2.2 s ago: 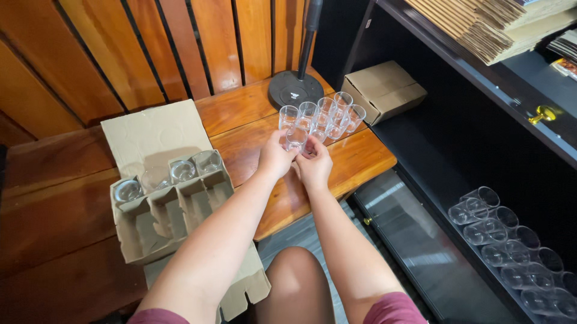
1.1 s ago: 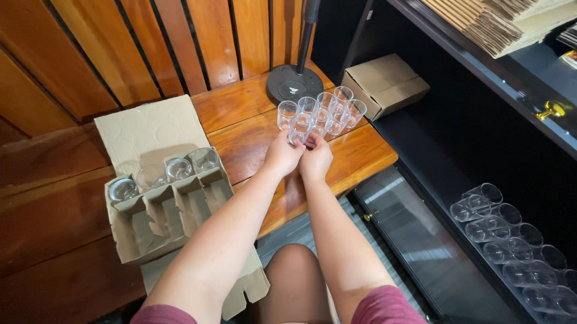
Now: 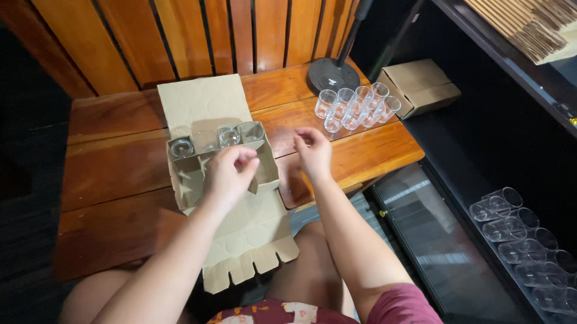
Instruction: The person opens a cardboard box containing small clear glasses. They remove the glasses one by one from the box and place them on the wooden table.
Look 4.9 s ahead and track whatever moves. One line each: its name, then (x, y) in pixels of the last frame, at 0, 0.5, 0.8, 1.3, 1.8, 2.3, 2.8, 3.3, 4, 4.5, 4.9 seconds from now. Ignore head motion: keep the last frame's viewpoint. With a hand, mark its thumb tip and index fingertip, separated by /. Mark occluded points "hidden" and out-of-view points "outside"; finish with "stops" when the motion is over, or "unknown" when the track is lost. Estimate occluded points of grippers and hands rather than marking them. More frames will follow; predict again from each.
small clear glass: (252, 134) (252, 134) (253, 133) (253, 133) (255, 128) (267, 120) (324, 134) (378, 141) (398, 129) (401, 128) (397, 124)
left hand: (257, 162)/(254, 156) (242, 139)/(238, 125) (246, 139)/(244, 125) (250, 142)/(247, 129) (253, 141)/(246, 121) (269, 134)/(259, 107) (329, 146)/(321, 120) (384, 152)/(375, 132) (403, 139)/(392, 126) (410, 139)/(397, 125) (397, 153)/(386, 137)
right hand: (294, 137)/(297, 130) (265, 137)/(264, 124) (264, 138)/(261, 123) (258, 146)/(257, 125) (256, 142)/(261, 117) (271, 136)/(277, 107) (319, 152)/(333, 127) (373, 150)/(389, 135) (394, 131)/(412, 123) (393, 131)/(410, 123) (412, 143)/(426, 131)

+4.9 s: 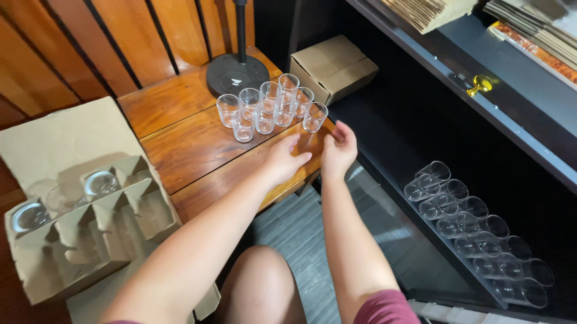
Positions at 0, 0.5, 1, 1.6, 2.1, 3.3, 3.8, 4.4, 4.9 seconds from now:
small clear glass: (102, 184) (102, 184) (102, 184) (101, 180) (103, 179) (83, 163) (118, 153) (214, 159) (266, 152)
left hand: (310, 155)/(298, 137) (218, 182)/(216, 169) (58, 198)/(55, 187) (80, 187)/(77, 175) (84, 197)/(81, 178) (65, 183)/(53, 162) (99, 164)/(123, 167) (217, 167)/(201, 153) (274, 170)/(254, 151)
right hand: (328, 137)/(339, 121) (246, 153)/(246, 148) (139, 188)/(137, 181) (113, 184)/(102, 170) (103, 192)/(106, 174) (56, 182)/(69, 154) (107, 161)/(121, 131) (206, 180)/(223, 150) (259, 169)/(275, 149)

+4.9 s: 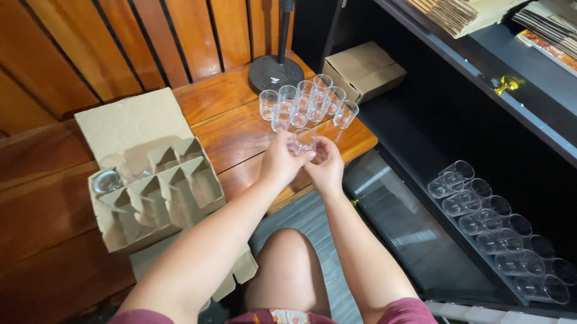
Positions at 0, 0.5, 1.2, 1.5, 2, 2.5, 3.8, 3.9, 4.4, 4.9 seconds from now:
small clear glass: (304, 141) (331, 125) (330, 122) stops
left hand: (313, 156)/(295, 138) (332, 139)/(323, 126) (340, 134)/(323, 119) (339, 134)/(323, 120) (325, 161)/(310, 144) (229, 171)/(225, 160) (122, 182)/(110, 161) (120, 182)/(109, 161) (127, 183)/(121, 164) (125, 188)/(125, 166)
right hand: (298, 155)/(314, 138) (321, 134)/(339, 121) (321, 130)/(339, 119) (322, 130)/(339, 121) (333, 136)/(346, 129) (282, 141)/(286, 140) (149, 172)/(135, 151) (147, 172)/(135, 151) (148, 171)/(139, 152) (144, 176)/(140, 153)

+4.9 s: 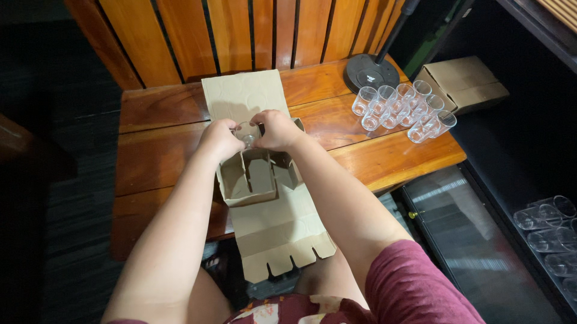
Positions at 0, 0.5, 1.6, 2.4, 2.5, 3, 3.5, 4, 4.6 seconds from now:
small clear glass: (248, 135) (256, 118) (389, 140) (399, 132) stops
left hand: (242, 152)/(241, 133) (255, 134)/(245, 108) (395, 152)/(384, 131) (403, 145)/(394, 128) (403, 145)/(394, 127) (406, 149)/(394, 130) (373, 173)/(364, 153) (244, 150)/(242, 140) (213, 148)/(212, 138)
right hand: (254, 145)/(252, 125) (258, 135)/(260, 109) (388, 151)/(410, 131) (397, 140)/(416, 131) (398, 141)/(417, 132) (400, 139)/(418, 133) (415, 147)/(422, 141) (361, 138)/(362, 135) (245, 144)/(239, 135)

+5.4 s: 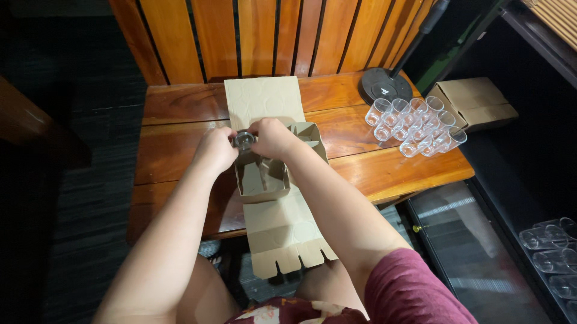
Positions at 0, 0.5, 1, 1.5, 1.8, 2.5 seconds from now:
small clear glass: (243, 140) (243, 139) (248, 130) (302, 136) (342, 145) (396, 155)
left hand: (239, 151)/(236, 136) (239, 151)/(235, 136) (240, 138)/(238, 128) (299, 137)/(302, 146) (348, 147)/(337, 146) (400, 167)/(390, 150)
right hand: (253, 148)/(249, 137) (246, 151)/(249, 136) (243, 138)/(251, 123) (303, 145)/(317, 120) (340, 160)/(359, 134) (395, 165)/(411, 154)

